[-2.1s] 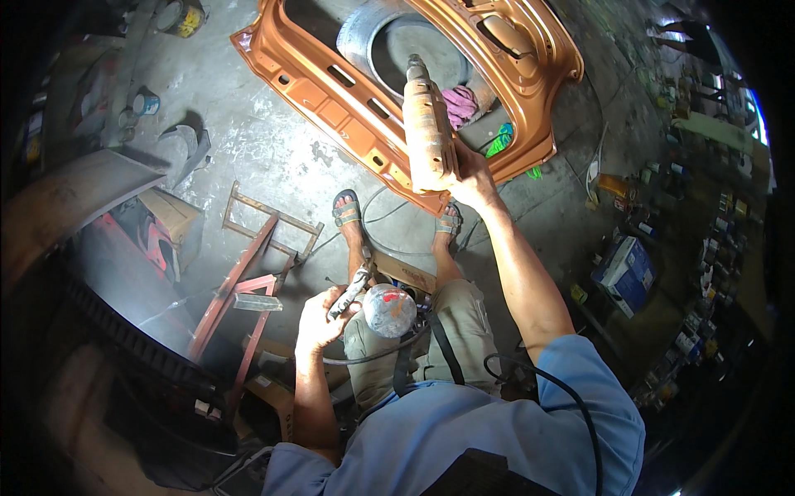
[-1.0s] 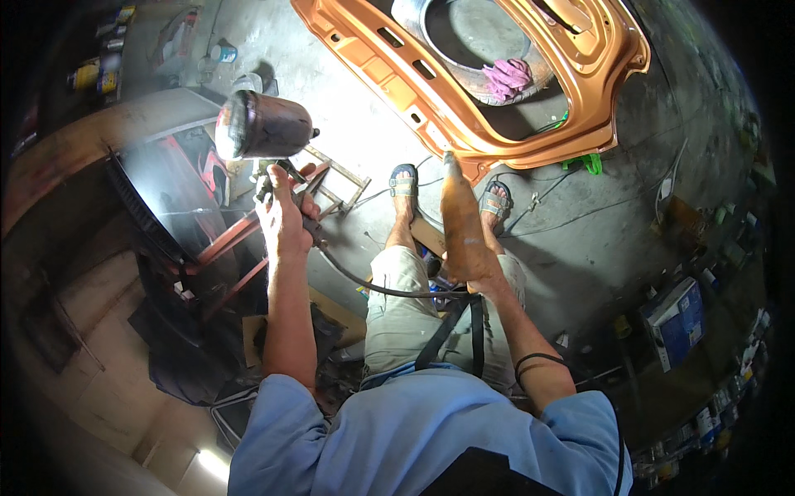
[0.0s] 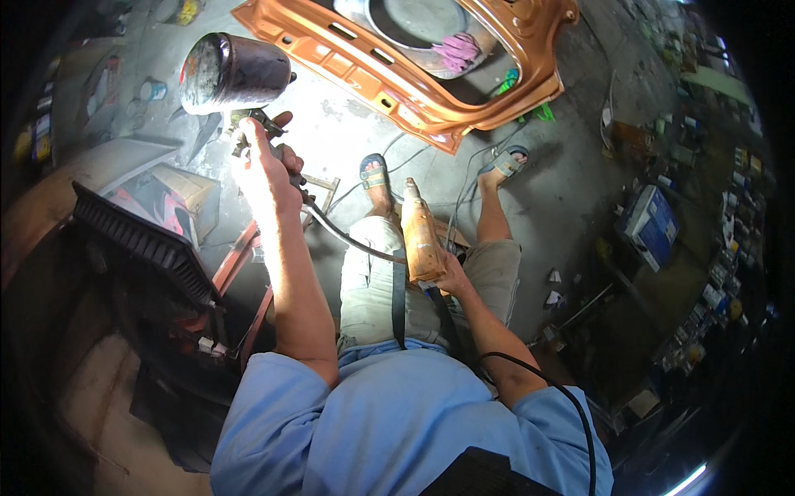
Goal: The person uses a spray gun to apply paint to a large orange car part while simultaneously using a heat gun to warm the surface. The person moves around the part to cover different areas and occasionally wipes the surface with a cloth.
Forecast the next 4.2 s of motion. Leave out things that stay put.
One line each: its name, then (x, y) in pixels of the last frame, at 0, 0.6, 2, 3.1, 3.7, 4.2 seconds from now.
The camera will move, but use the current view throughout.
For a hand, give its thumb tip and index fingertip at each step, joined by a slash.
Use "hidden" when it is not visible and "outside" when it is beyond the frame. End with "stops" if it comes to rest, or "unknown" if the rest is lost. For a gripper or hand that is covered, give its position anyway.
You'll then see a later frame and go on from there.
metal paint spray gun: (240, 92) (207, 53) (229, 45) (388, 164) (431, 194) (430, 183)
orange heat gun: (421, 237) (444, 239) (399, 194) (505, 237) (539, 236) (531, 230)
grey air hose: (349, 242) (347, 236) (306, 184) (441, 282) (492, 304) (497, 300)
left hand: (246, 120)/(262, 122) (208, 85)/(234, 81) (230, 57)/(230, 83) (387, 177)/(380, 193) (427, 212)/(428, 212) (431, 203)/(424, 204)
right hand: (420, 270)/(418, 250) (445, 280)/(443, 256) (400, 238)/(398, 215) (517, 257)/(506, 252) (540, 255)/(532, 256) (538, 251)/(529, 247)

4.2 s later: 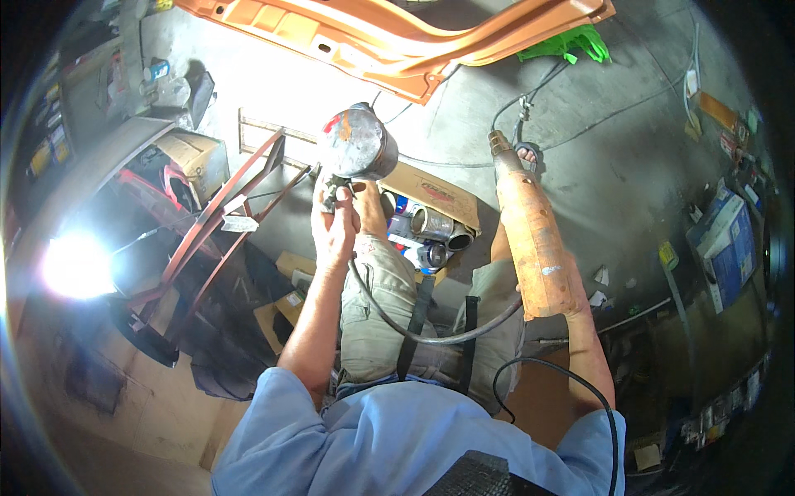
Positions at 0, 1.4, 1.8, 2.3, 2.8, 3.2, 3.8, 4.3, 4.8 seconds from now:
metal paint spray gun: (350, 155) (147, 42) (223, 36) (289, 65) (170, 11) (161, 1) outside outside outside
orange heat gun: (533, 233) (322, 154) (400, 204) (437, 225) (343, 158) (322, 130) (397, 201) (404, 195) (331, 143)
grey air hose: (422, 339) (194, 168) (241, 223) (297, 276) (206, 161) (187, 136) (247, 208) (252, 186) (199, 122)
left hand: (340, 186)/(346, 184) (156, 33)/(161, 50) (217, 51)/(219, 74) (277, 79)/(283, 95) (170, 24)/(173, 39) outside/(166, 15) outside/(267, 23) outside/(292, 7) outside
right hand: (532, 272)/(525, 260) (313, 200)/(323, 171) (387, 251)/(393, 235) (426, 263)/(425, 255) (332, 200)/(335, 189) (303, 182)/(314, 158) (388, 250)/(387, 230) (389, 248)/(390, 228) (312, 194)/(321, 176)

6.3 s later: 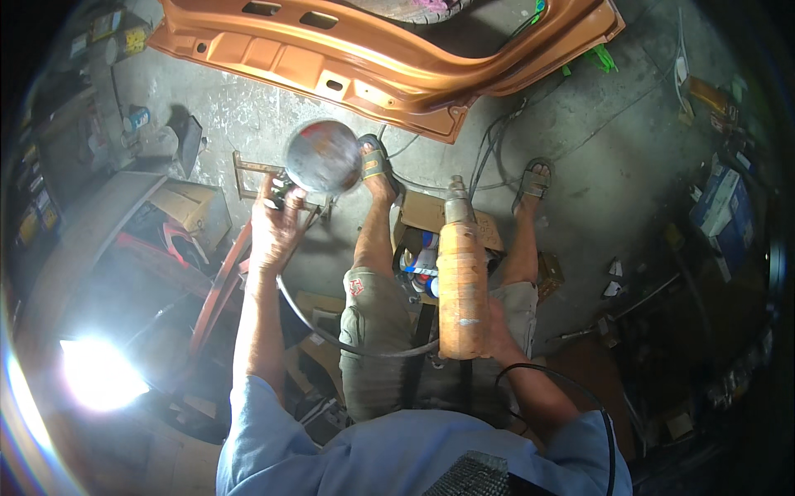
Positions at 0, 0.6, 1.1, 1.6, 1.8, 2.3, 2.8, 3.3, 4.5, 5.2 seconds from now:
metal paint spray gun: (313, 167) (181, 130) (202, 75) outside outside (480, 21) (577, 28) (418, 169) (475, 192) (468, 135)
orange heat gun: (462, 275) (406, 242) (364, 241) (426, 228) (438, 229) (419, 240) (488, 238) (611, 275) (693, 241) (692, 162)
grey air hose: (340, 345) (265, 283) (233, 253) (324, 159) (331, 151) (307, 194) (398, 186) (516, 356) (627, 359) (659, 291)
left hand: (302, 185)/(285, 175) (189, 151)/(197, 162) (197, 91)/(207, 109) outside outside (451, 8)/(426, 13) (546, 6)/outside (426, 190)/(429, 205) (487, 213)/(496, 215) (488, 160)/(492, 164)
right hand: (458, 314)/(453, 299) (409, 299)/(411, 267) (368, 269)/(358, 259) (431, 259)/(399, 257) (433, 268)/(405, 256) (415, 276)/(399, 263) (492, 267)/(461, 258) (619, 302)/(604, 297) (713, 257)/(700, 259) (723, 192)/(698, 181)

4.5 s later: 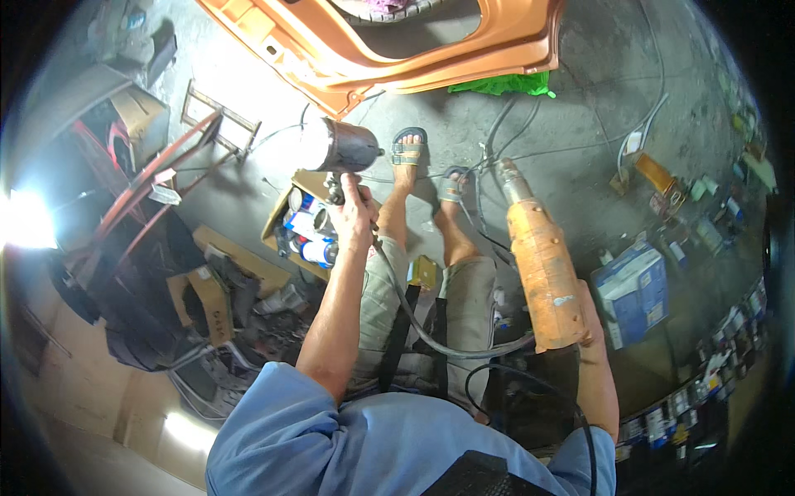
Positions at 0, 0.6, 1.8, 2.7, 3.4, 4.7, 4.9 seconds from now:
metal paint spray gun: (339, 157) (340, 108) (551, 132) (582, 81) (600, 106) (582, 107) (603, 50)
orange heat gun: (543, 262) (568, 191) (692, 228) (721, 84) (703, 63) stops
grey air hose: (435, 346) (479, 289) (631, 324) (727, 198) (737, 194) (739, 217) (741, 219)
left hand: (342, 176)/(353, 183) (347, 130)/(356, 137) (560, 151)/(567, 161) (598, 90)/(608, 101) (620, 114)/(620, 119) (605, 119)/(612, 126) (624, 68)/(628, 74)
right hand: (564, 284)/(548, 282) (595, 226)/(573, 214) (710, 239)/(695, 244) unknown

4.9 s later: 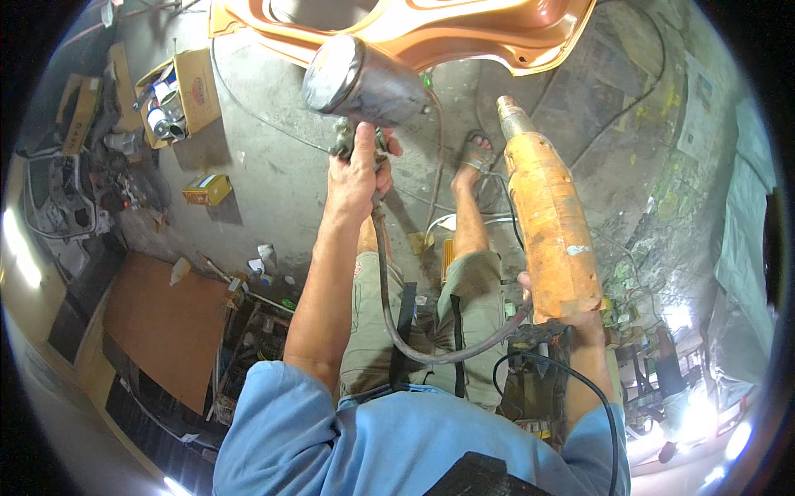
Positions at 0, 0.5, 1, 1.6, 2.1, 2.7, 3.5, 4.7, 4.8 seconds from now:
metal paint spray gun: (361, 97) (243, 121) (313, 105) outside outside outside outside (459, 65) (470, 63)
orange heat gun: (549, 216) (458, 206) (439, 213) (485, 221) (521, 211) (492, 203) (551, 242) (729, 133) hidden
grey air hose: (414, 355) (335, 313) (308, 306) (299, 317) (336, 289) (312, 264) (363, 291) (692, 310) (731, 298)
left hand: (364, 123)/(385, 136) (249, 142)/(265, 156) (293, 126)/(307, 127) (303, 37)/(311, 59) (326, 22)/(330, 36) (320, 8)/(321, 26) outside (468, 84)/(490, 107) (488, 86)/(508, 107)
right hand: (540, 283)/(546, 251) (457, 279)/(465, 242) (424, 285)/(438, 243) (455, 279)/(467, 255) (494, 271)/(507, 238) (479, 258)/(486, 229) (495, 279)/(507, 271) (747, 214)/(737, 183) unknown

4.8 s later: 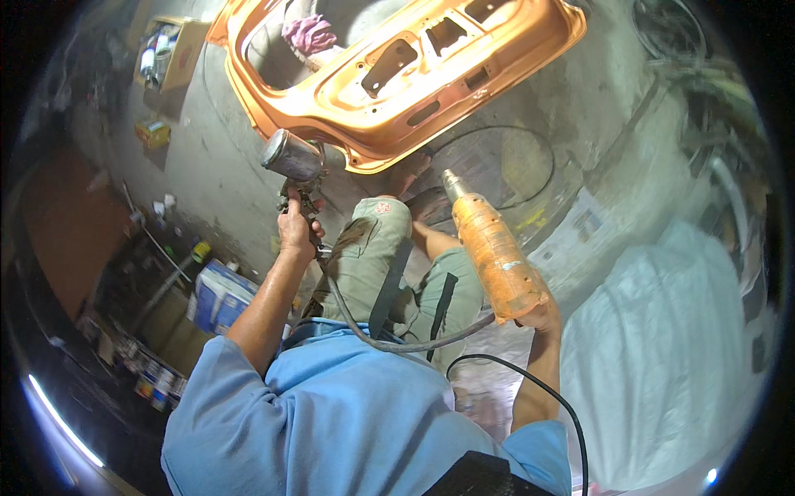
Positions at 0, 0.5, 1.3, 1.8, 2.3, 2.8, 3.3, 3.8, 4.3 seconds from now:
metal paint spray gun: (294, 169) (361, 189) (364, 179) (520, 80) (542, 58) (383, 186) (487, 86) (538, 43) (370, 180)
orange heat gun: (494, 250) (546, 219) (571, 184) (650, 145) (649, 138) (566, 180) (618, 148) (640, 137) (549, 188)
grey air hose: (388, 347) (494, 342) (521, 309) (630, 261) (629, 256) (536, 305) (597, 271) (607, 251) (526, 311)
left hand: (290, 186)/(308, 196) (370, 208)/(387, 213) (374, 195)/(388, 205) (533, 102)/(540, 121) (551, 79)/(553, 98) (399, 203)/(408, 210) (504, 114)/(506, 123) (546, 67)/(542, 83) (388, 199)/(395, 205)
right hand: (497, 311)/(499, 280) (571, 263)/(559, 240) (596, 230)/(586, 209) (657, 181)/(652, 171) (657, 179)/(650, 172) (591, 225)/(581, 202) (636, 184)/(622, 176) (643, 182)/(638, 175) (574, 228)/(559, 193)

